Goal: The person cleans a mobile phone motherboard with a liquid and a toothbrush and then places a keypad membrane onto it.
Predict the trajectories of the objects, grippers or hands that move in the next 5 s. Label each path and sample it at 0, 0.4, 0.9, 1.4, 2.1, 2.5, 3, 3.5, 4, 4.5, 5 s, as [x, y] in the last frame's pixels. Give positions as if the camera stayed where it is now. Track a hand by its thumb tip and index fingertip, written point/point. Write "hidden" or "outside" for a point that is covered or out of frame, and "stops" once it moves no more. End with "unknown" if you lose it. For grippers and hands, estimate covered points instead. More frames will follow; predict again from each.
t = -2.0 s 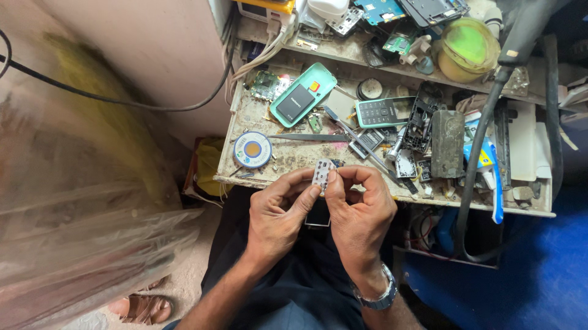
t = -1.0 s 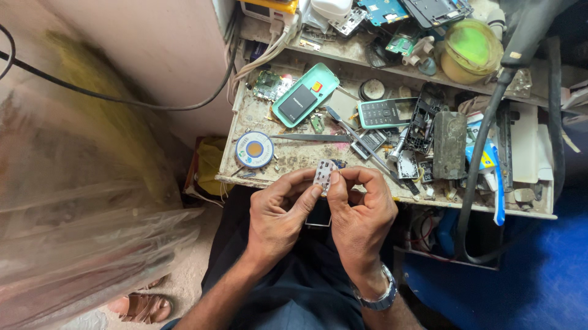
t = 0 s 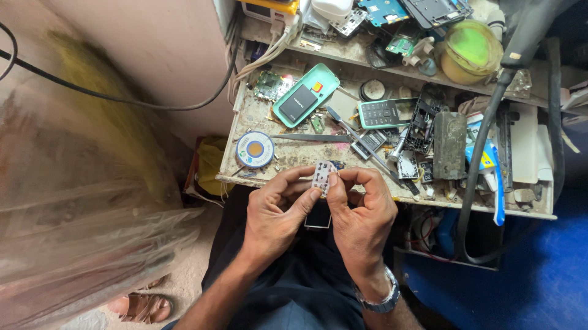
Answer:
blue phone motherboard with screen: [321, 200] [321, 201] [321, 202] [317, 209] [311, 220] [311, 218] [313, 214] [318, 210] [321, 205] [322, 203] [310, 196]
white keypad membrane: [322, 179] [323, 179] [322, 180] [317, 185] [315, 198] [310, 206] [310, 204] [320, 208] [324, 206] [330, 208] [338, 195]
left hand: [317, 195]/[314, 169] [317, 194]/[314, 170] [316, 195]/[316, 174] [313, 190]/[312, 181] [307, 197]/[305, 191] [307, 204]/[303, 188] [307, 208]/[307, 180] [309, 210]/[311, 178] [311, 210]/[308, 171] [311, 209]/[314, 174] [304, 190]/[301, 161]
right hand: [333, 176]/[341, 176] [333, 176]/[341, 177] [329, 177]/[340, 176] [323, 182]/[333, 182] [319, 196]/[339, 177] [320, 214]/[324, 205] [319, 211]/[327, 206] [327, 211]/[333, 208] [331, 214]/[333, 210] [328, 207]/[338, 208] [345, 196]/[354, 188]

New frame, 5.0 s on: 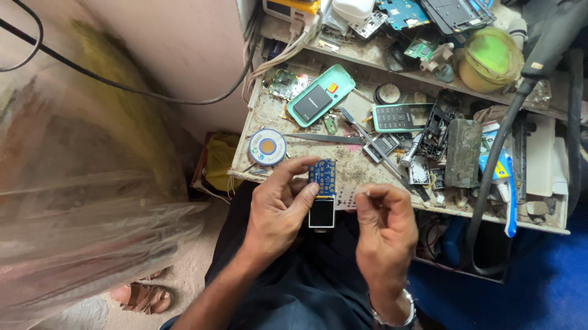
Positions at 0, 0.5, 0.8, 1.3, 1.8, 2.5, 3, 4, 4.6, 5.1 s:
blue phone motherboard with screen: [322, 195] [327, 193] [330, 192] [331, 191] [318, 190] [302, 223] [289, 252] [319, 265] [307, 251] [253, 253]
white keypad membrane: [349, 195] [358, 182] [366, 183] [353, 181] [364, 163] stops
left hand: [317, 188]/[315, 160] [321, 186]/[317, 156] [324, 182]/[323, 158] [324, 178]/[324, 158] [309, 180]/[307, 154] [310, 222]/[307, 183] [297, 243]/[303, 230] [328, 277]/[325, 212] [304, 271]/[310, 221] [252, 245]/[277, 221]
right hand: [358, 197]/[368, 189] [371, 182]/[373, 174] [378, 185]/[381, 175] [366, 180]/[369, 172] [375, 166]/[381, 158] [471, 193]/[480, 190] [563, 240]/[570, 232] [340, 251]/[330, 252] [326, 237]/[314, 237] [419, 184]/[439, 178]

